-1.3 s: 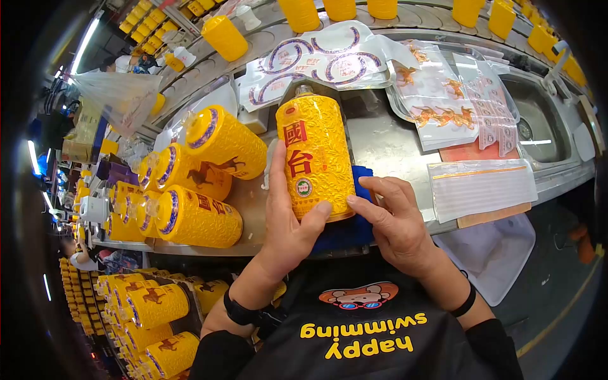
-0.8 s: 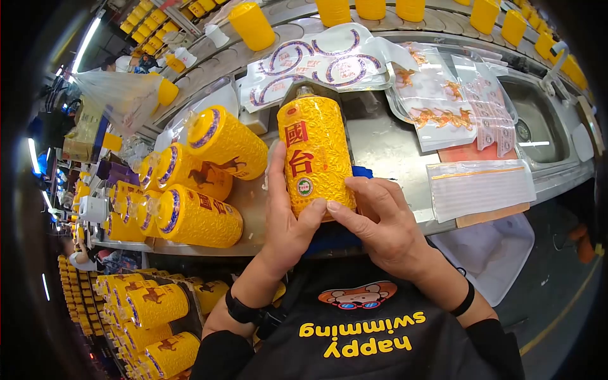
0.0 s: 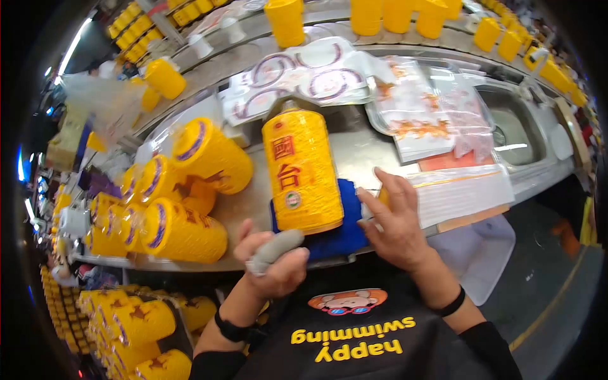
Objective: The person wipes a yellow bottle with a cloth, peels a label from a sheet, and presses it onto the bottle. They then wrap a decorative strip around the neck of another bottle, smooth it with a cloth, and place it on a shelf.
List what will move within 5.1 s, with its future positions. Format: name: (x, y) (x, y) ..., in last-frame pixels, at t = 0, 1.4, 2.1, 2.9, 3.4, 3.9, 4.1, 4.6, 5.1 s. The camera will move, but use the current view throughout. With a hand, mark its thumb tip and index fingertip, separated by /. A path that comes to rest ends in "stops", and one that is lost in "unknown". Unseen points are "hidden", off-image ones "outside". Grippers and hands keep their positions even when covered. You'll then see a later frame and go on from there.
orange scraper card: (384, 198) (372, 190) (371, 194) (381, 201) (381, 201) (381, 201) (377, 197) (366, 194) hidden
left hand: (299, 258)/(301, 251) (281, 227)/(270, 210) (278, 237)/(267, 210) (292, 231)/(269, 198) (289, 231)/(274, 204) (305, 232)/(285, 201) (307, 232)/(275, 198) (284, 211)/(256, 165) (285, 102)/(306, 113)
right hand: (371, 221)/(363, 192) (381, 219)/(385, 204) (386, 225)/(391, 215) (447, 250)/(456, 242) (412, 253)/(417, 238) (393, 261)/(390, 252) (391, 248)/(387, 233) (374, 201)/(365, 180) (347, 236)/(349, 192)

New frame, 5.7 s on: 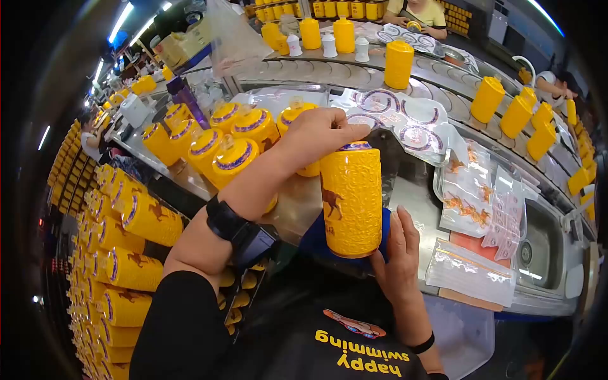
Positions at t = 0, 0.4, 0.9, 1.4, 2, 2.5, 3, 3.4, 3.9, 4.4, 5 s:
yellow bottle with red characters and horse decal: (351, 198) (348, 204) (348, 204) (351, 199) (263, 147) (130, 105) (162, 149) (176, 116) hidden hidden hidden
orange scraper card: hidden hidden (396, 202) (363, 242) (409, 238) (413, 237) (434, 237) (429, 246) hidden hidden hidden
left hand: (364, 130)/(342, 136) (350, 139)/(342, 143) (350, 138)/(334, 144) (353, 137)/(335, 140) (194, 50)/(200, 55) (122, 67)/(115, 49) (149, 122)/(140, 124) (164, 123)/(155, 128) (175, 74)/(171, 67) (381, 11)/(364, 1) (276, 1)/(271, 7)
right hand: (375, 247)/(393, 213) (388, 249)/(402, 222) (391, 216)/(398, 211) (361, 254)/(363, 245) (408, 245)/(415, 228) (409, 235)/(404, 220) (433, 227)/(428, 218) (436, 239)/(431, 229) (458, 271)/(458, 262) (484, 294)/(482, 283) (418, 272)/(414, 261)

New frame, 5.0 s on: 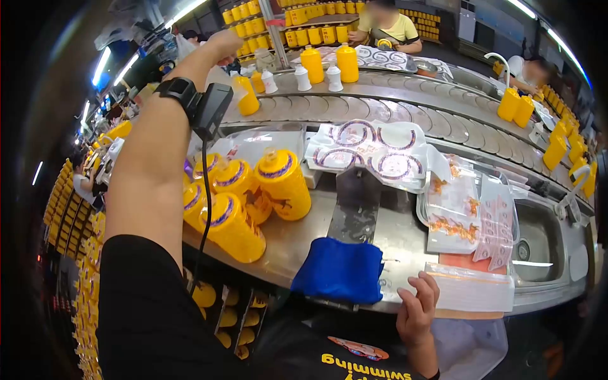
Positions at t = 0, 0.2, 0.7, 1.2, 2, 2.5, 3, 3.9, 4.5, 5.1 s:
plain yellow bottle: (246, 97) (246, 97) (275, 91) (344, 99) (344, 59) (410, 91) (434, 256) (419, 256) (428, 264) (433, 258)
left hand: (242, 44)/(238, 51) (254, 45)/(254, 52) (262, 62)/(254, 58) (365, 147)/(371, 131) (383, 168)/(386, 158) (362, 29)/(369, 28) (435, 208)/(439, 199) (438, 258)/(442, 228) (416, 292)/(430, 228) (423, 288)/(430, 230)
right hand: (408, 300)/(402, 292) (407, 293)/(402, 284) (405, 282)/(402, 278) (404, 284)/(407, 275) (404, 289)/(406, 281) (407, 294)/(410, 288) (433, 303)/(452, 286) (414, 287)/(449, 252) (421, 295)/(455, 260) (445, 283)/(452, 250)

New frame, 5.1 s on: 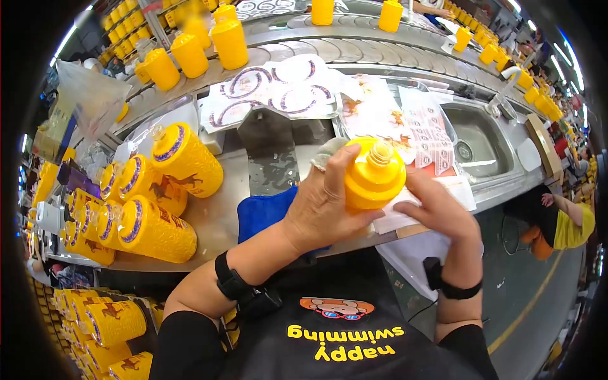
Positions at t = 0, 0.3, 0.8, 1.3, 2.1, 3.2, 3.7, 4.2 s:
orange scraper card: hidden hidden hidden hidden (446, 175) (453, 178) (429, 150) (423, 212)
plain yellow bottle: (373, 177) (370, 178) (367, 174) (365, 172) (372, 182) (369, 189) stops
purple curved decorative strip: (297, 80) (297, 80) (305, 78) (309, 69) (422, 134) (427, 138) (389, 182) (374, 192)
left hand: (375, 213)/(359, 146) (371, 216)/(358, 146) (365, 215)/(361, 142) (365, 210)/(358, 139) (373, 219)/(358, 153) (383, 171)/(370, 149) (341, 164)/(357, 150) (357, 187)/(353, 152)
right hand: (398, 200)/(392, 162) (369, 78)/(352, 75) (325, 65)/(325, 62) (323, 56)/(329, 54) (428, 122)/(413, 122) (446, 127)/(432, 128) (425, 168)/(416, 172) (411, 177)/(407, 178)

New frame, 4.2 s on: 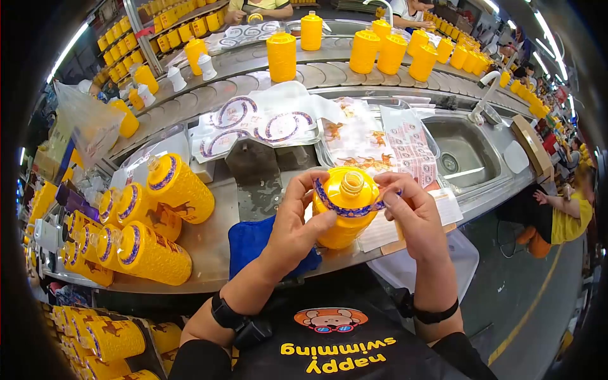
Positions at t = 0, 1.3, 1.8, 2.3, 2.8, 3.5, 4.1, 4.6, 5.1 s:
left hand: (332, 210)/(328, 178) (335, 205)/(332, 164) (328, 198)/(333, 166) (331, 203)/(333, 165) (342, 213)/(334, 165) (325, 199)/(333, 166) (321, 195)/(332, 166) (313, 200)/(317, 172) (312, 201)/(313, 177)
right hand: (385, 196)/(381, 197) (364, 207)/(365, 169) (360, 214)/(367, 178) stops

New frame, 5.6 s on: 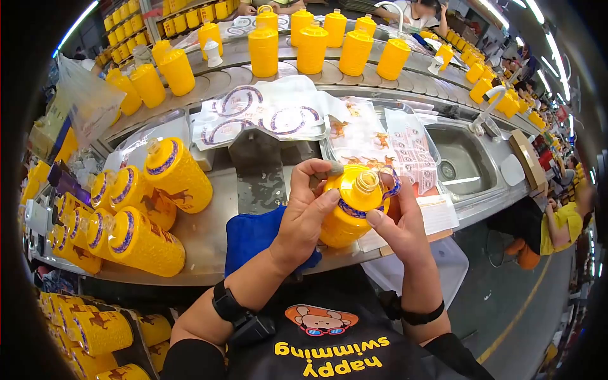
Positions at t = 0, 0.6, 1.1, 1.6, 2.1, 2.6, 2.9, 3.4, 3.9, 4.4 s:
left hand: (335, 194)/(331, 163) (327, 236)/(334, 213) (341, 211)/(331, 181) (337, 251)/(336, 227) (328, 213)/(313, 190) (330, 214)/(313, 187) (339, 214)/(321, 185) (338, 210)/(321, 173) (346, 215)/(328, 178) (350, 216)/(333, 177)
right hand: (369, 215)/(377, 176) (368, 214)/(378, 176) (373, 213)/(376, 177) (369, 212)/(377, 177) (359, 216)/(374, 190) (359, 215)/(375, 184) (363, 213)/(376, 182) (368, 217)/(378, 195) stops

